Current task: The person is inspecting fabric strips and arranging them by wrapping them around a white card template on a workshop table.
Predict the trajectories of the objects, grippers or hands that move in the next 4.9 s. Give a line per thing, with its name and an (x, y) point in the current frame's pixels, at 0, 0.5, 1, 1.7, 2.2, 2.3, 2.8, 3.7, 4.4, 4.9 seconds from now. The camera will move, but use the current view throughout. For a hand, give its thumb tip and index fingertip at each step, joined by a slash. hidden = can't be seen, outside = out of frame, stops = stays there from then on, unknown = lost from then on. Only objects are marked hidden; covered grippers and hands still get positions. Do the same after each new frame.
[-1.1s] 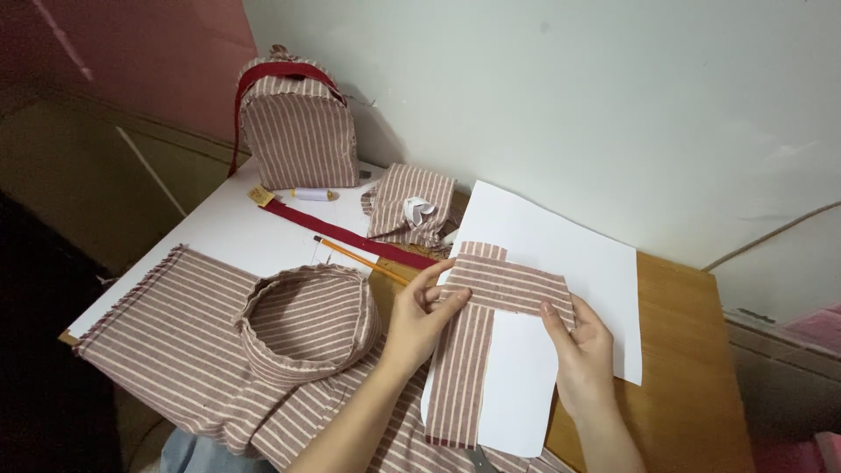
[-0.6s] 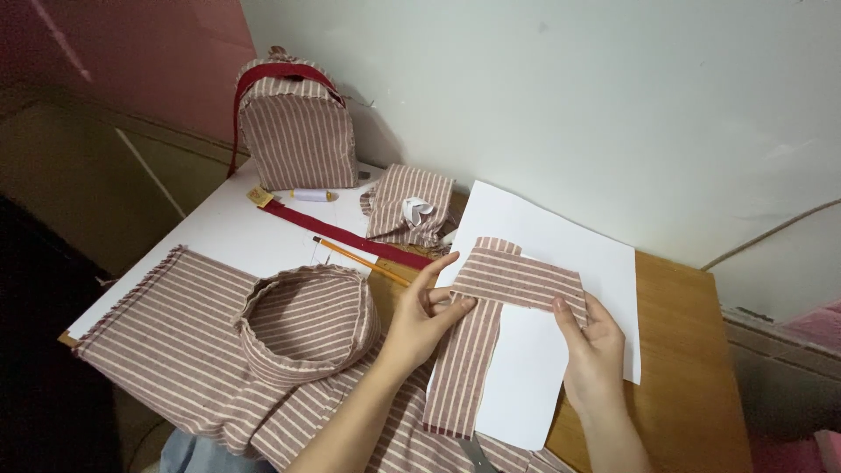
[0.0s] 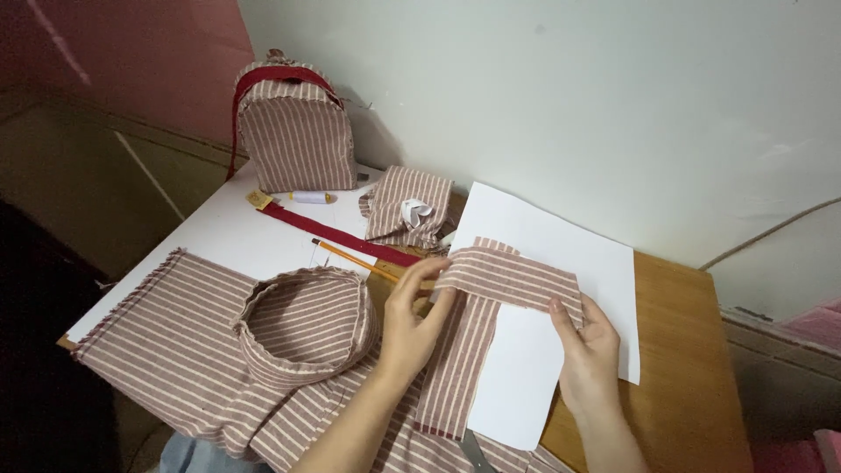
short striped fabric strip: (510, 280) (505, 283) (489, 283) (486, 280) (480, 278) (481, 278) (487, 282) (496, 286) (473, 266) (466, 235)
long striped fabric strip with fringed end: (465, 342) (461, 343) (453, 347) (451, 346) (446, 345) (447, 345) (448, 351) (451, 354) (444, 337) (445, 309)
white card template: (510, 352) (506, 355) (498, 357) (496, 357) (491, 354) (493, 354) (492, 360) (495, 364) (487, 337) (485, 307)
left hand: (452, 292)/(449, 263) (437, 275)/(433, 258) (441, 277)/(443, 272) (434, 276)/(435, 271) (428, 272)/(427, 265) (428, 273)/(425, 264) (433, 274)/(437, 262) (442, 275)/(448, 263) (419, 269)/(420, 256) (408, 241)/(410, 231)
right hand: (553, 303)/(571, 286) (547, 306)/(552, 285) (534, 308)/(536, 287) (535, 306)/(540, 285) (531, 309)/(543, 287) (533, 309)/(544, 287) (530, 311)/(537, 287) (506, 328)/(540, 285) (514, 316)/(541, 287) (482, 357)/(504, 305)

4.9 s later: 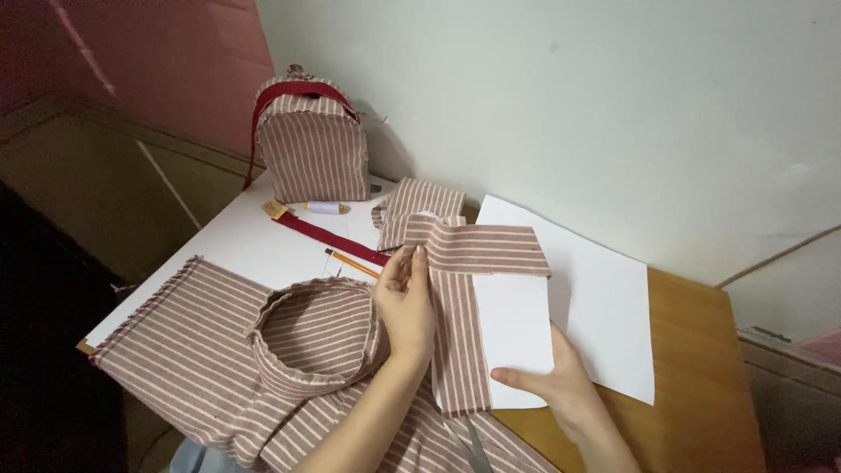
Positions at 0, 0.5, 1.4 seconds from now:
short striped fabric strip: (477, 248) (489, 249) (501, 243)
long striped fabric strip with fringed end: (455, 322) (467, 312) (476, 315)
white card template: (495, 321) (504, 315) (515, 311)
left hand: (419, 253)/(421, 243) (440, 247)/(440, 237) (467, 264)/(458, 229)
right hand: (492, 372)/(514, 319) (498, 364)/(533, 315) (518, 342)/(546, 304)

